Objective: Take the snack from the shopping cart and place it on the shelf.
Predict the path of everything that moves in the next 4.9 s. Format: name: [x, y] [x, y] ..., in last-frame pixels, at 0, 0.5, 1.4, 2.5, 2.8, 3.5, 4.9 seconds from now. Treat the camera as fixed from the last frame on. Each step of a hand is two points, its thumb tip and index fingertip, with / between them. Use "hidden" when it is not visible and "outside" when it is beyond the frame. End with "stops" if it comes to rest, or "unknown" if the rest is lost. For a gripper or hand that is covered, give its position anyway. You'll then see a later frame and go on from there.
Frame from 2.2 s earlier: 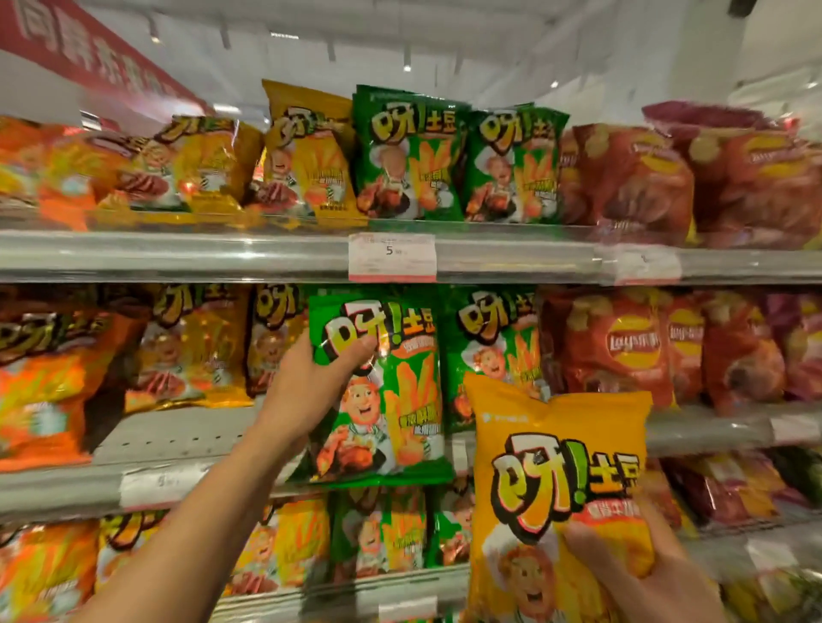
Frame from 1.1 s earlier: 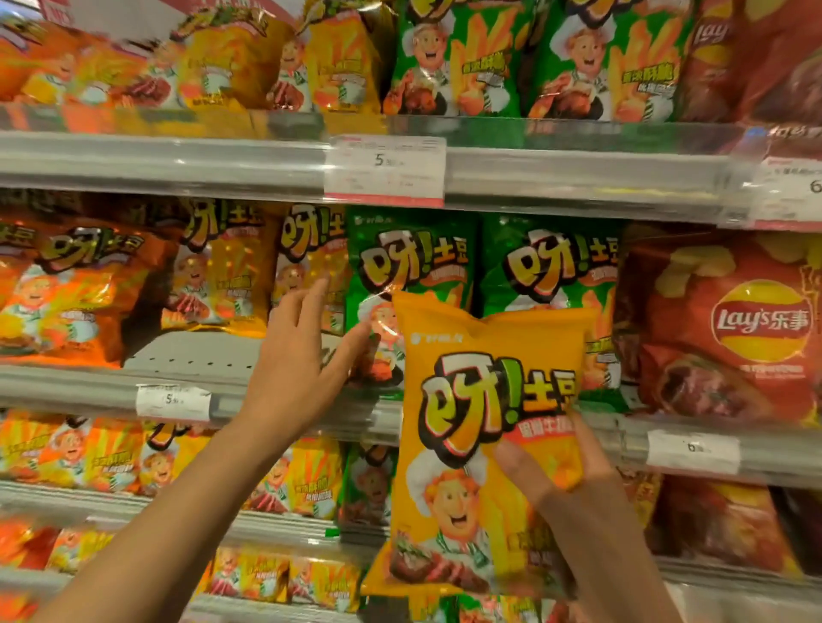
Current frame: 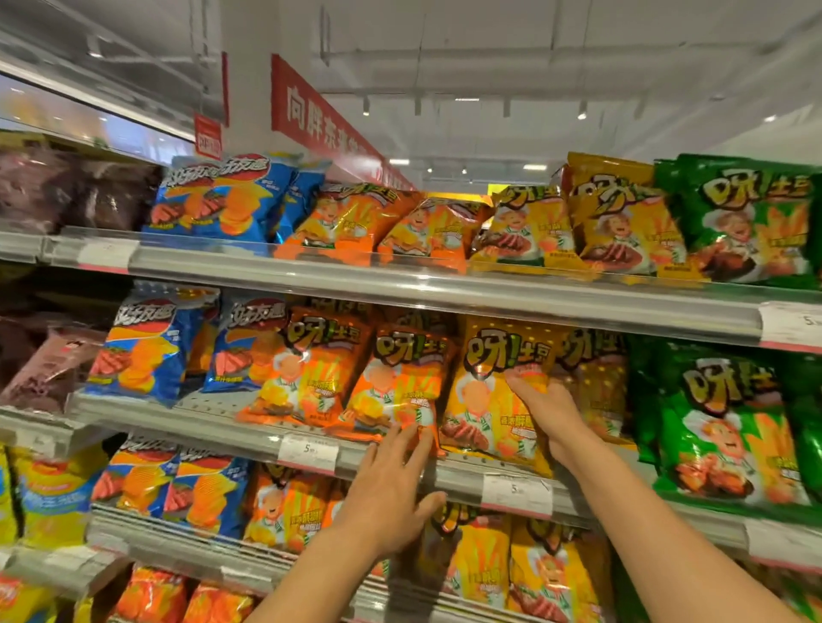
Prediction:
yellow potato stick bag: [501, 392] [503, 396] hidden hidden hidden hidden [485, 384]
left hand: [449, 489]/[432, 422] [455, 498]/[430, 422] outside outside outside outside outside
right hand: [502, 374]/[509, 381] [506, 380]/[509, 388] outside outside outside unknown

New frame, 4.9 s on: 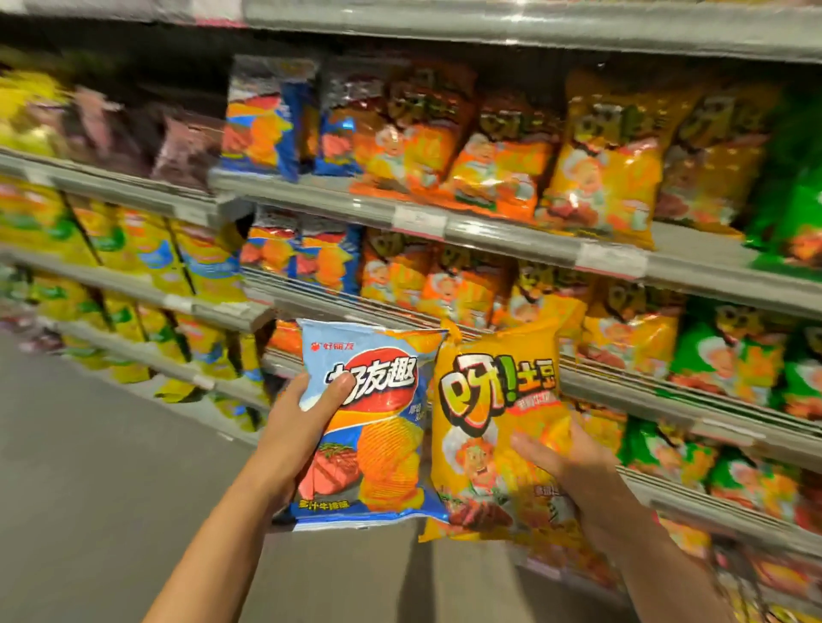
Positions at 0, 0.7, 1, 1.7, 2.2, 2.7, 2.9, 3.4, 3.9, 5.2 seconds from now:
blue ridged chip bag: [366, 424] [258, 312] [260, 247] [324, 170] [351, 138] [310, 102] [315, 108] [334, 115] [337, 117] [340, 114]
yellow potato stick bag: [501, 430] [362, 322] [358, 253] [413, 186] [476, 204] [425, 195] [411, 187] [394, 174] [408, 188] [479, 214]
left hand: [349, 380]/[352, 370] [239, 297]/[247, 300] [238, 236]/[244, 245] [302, 150]/[314, 168] [352, 124]/[372, 137] [319, 72]/[322, 88] [330, 89]/[327, 109] [346, 110]/[336, 110] [360, 126]/[346, 100] [438, 163]/[447, 124]
right hand: [511, 443]/[511, 410] [365, 319]/[372, 304] [363, 261]/[370, 248] [415, 189]/[427, 178] [456, 191]/[485, 192] [404, 181]/[429, 181] [386, 163]/[423, 172] [364, 151]/[409, 166] [384, 167]/[423, 169] [466, 193]/[497, 192]

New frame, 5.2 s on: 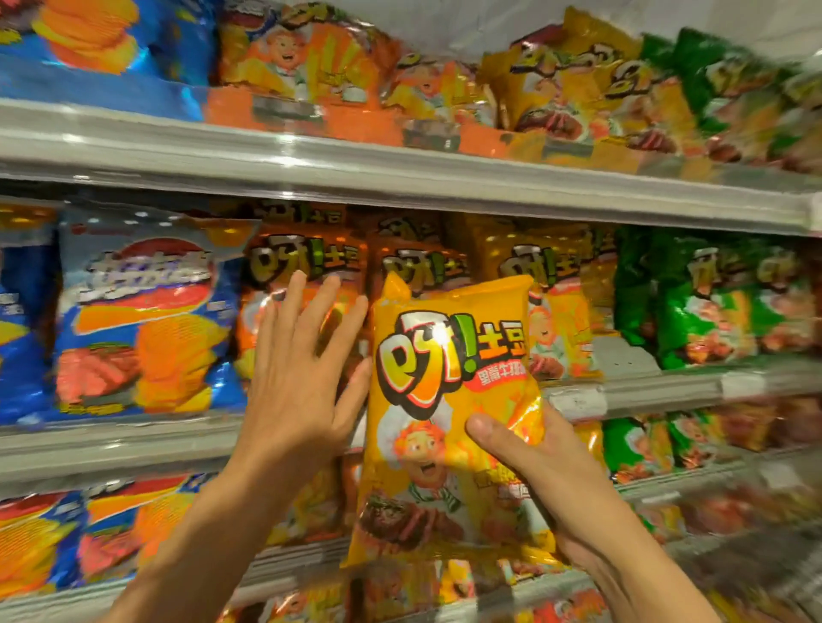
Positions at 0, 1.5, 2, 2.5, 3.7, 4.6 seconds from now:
yellow potato stick bag: [452, 421] [598, 310] [602, 311] [604, 311] [610, 315] [610, 315]
left hand: [365, 359]/[358, 297] [623, 356]/[583, 314] [615, 363]/[591, 334] [614, 381]/[584, 332] [795, 555]/[779, 517] outside
right hand: [466, 429]/[472, 388] [618, 297]/[641, 250] [614, 326]/[636, 272] [618, 318]/[639, 271] outside outside

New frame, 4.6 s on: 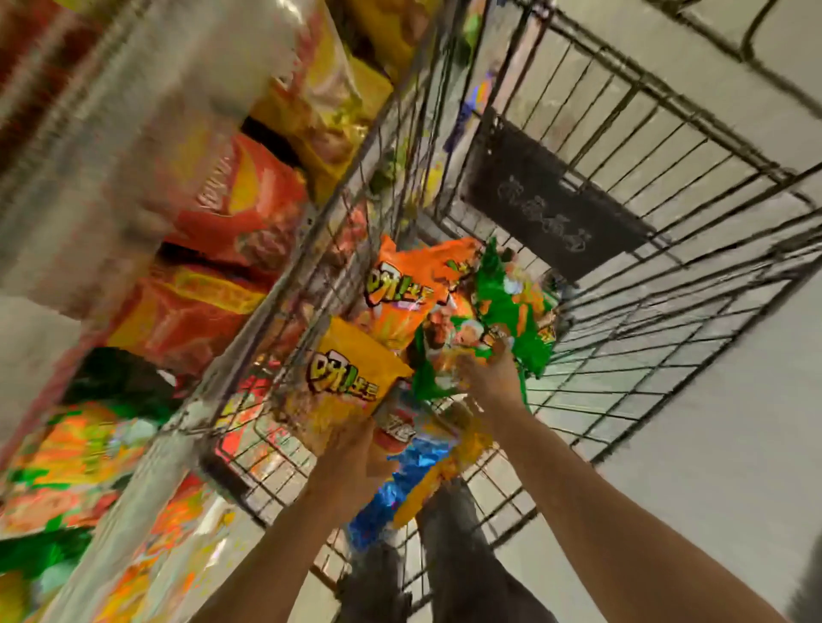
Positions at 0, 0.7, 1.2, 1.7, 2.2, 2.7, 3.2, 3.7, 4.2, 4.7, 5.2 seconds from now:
yellow potato stick bag: [344, 383] [353, 386] [337, 390] [249, 472] hidden hidden hidden hidden hidden hidden hidden
green potato stick bag: [452, 349] [458, 358] [450, 368] [490, 400] outside hidden hidden hidden hidden hidden hidden
left hand: [389, 457]/[377, 425] [359, 396]/[322, 357] [337, 416]/[318, 383] [211, 458]/[190, 426] unknown
right hand: [458, 351]/[487, 348] [468, 347]/[458, 363] [469, 357]/[443, 363] [514, 457]/[504, 379] unknown

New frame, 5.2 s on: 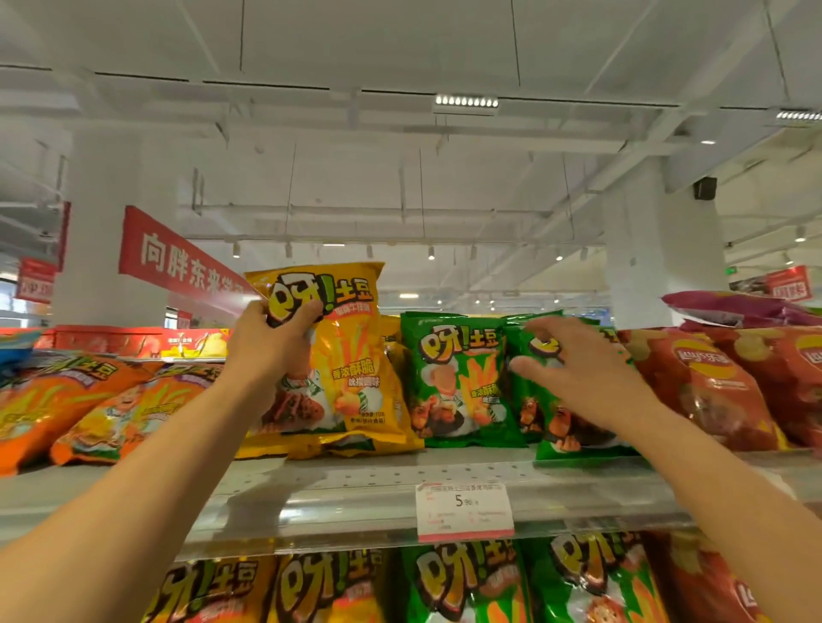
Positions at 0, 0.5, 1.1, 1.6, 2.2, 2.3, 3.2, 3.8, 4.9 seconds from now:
yellow potato stick bag: [331, 360] [360, 397] [414, 400] stops
left hand: [317, 298]/[302, 313] [332, 375]/[322, 377] [333, 384]/[325, 345] outside outside outside unknown
right hand: [508, 362]/[519, 322] [369, 432]/[378, 367] [377, 456]/[385, 404] outside unknown

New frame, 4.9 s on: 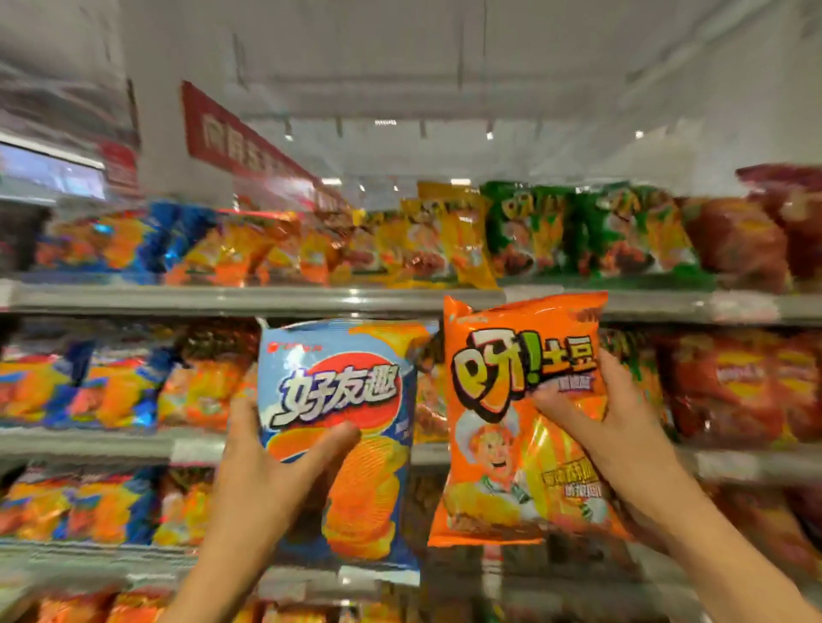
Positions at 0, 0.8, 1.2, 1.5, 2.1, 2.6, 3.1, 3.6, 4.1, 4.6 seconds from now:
blue ridged chip bag: [337, 447] [209, 217] [143, 191] [63, 192] [98, 229] [113, 244] [80, 243] [96, 245] hidden hidden
orange potato stick bag: [527, 417] [411, 171] [326, 188] [269, 204] [200, 238] [180, 247] [166, 248] [153, 247] [186, 261] hidden
left hand: [341, 419]/[280, 394] [208, 184]/[179, 193] [132, 161]/[127, 174] [56, 161]/[54, 171] [92, 198]/[97, 211] [102, 220]/[101, 229] [85, 220]/[74, 181] [101, 229]/[110, 198] [324, 318]/[335, 279] outside/[722, 583]
right hand: [536, 383]/[548, 337] [420, 142]/[422, 136] [337, 161]/[337, 155] [280, 177]/[294, 172] [214, 208]/[234, 202] [176, 227]/[225, 206] [163, 224]/[221, 190] [159, 233]/[193, 205] [339, 307]/[366, 260] outside

